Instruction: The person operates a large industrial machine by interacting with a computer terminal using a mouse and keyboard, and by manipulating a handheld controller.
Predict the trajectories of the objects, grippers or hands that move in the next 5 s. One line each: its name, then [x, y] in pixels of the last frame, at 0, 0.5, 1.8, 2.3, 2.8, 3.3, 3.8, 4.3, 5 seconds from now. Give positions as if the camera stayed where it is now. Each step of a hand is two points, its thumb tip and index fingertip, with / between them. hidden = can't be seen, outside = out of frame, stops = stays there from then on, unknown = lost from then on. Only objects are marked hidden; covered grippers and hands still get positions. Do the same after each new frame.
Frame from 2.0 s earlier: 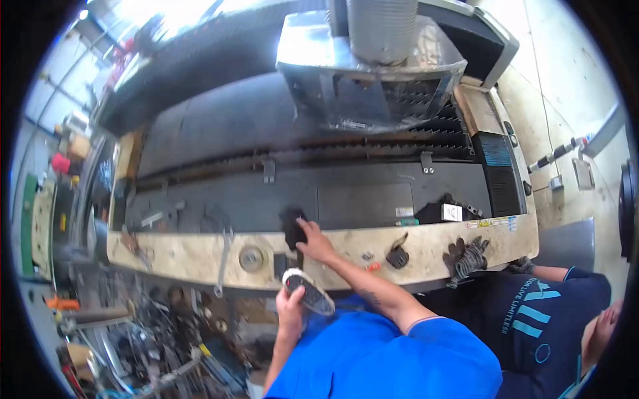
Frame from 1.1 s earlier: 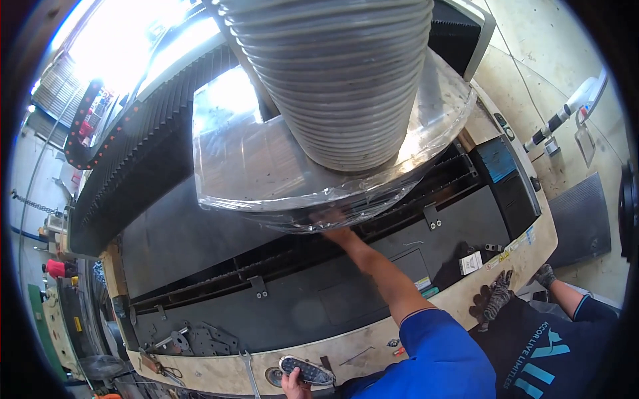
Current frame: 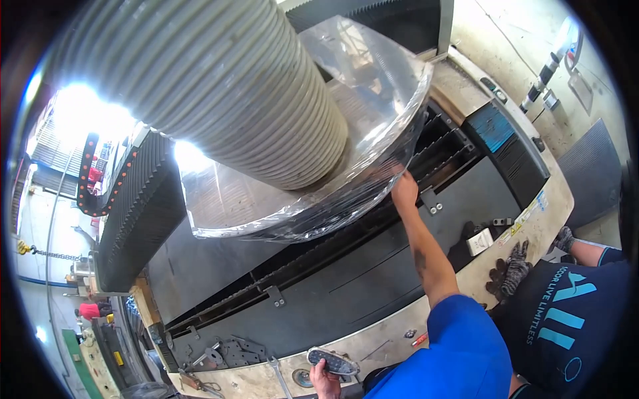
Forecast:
handheld remote controller: [332, 362] [367, 367] [532, 373] [572, 310] [598, 231] [592, 183] [588, 158] [595, 137] [598, 137]
black rag: hidden [370, 300] hidden hidden [385, 301] stops
left hand: [321, 361]/[323, 355] [356, 367]/[357, 358] [530, 378]/[535, 367] [573, 316]/[573, 304] [601, 232]/[597, 225] [594, 183]/[589, 178] [590, 158]/[585, 153] [599, 140]/[592, 131] [602, 139]/[594, 131]
right hand: [396, 175]/[392, 171] [377, 320]/[367, 311] [499, 353]/[498, 353] [567, 286]/[566, 281] [587, 236]/[585, 238] [594, 126]/[591, 120] [581, 82]/[579, 74] stops

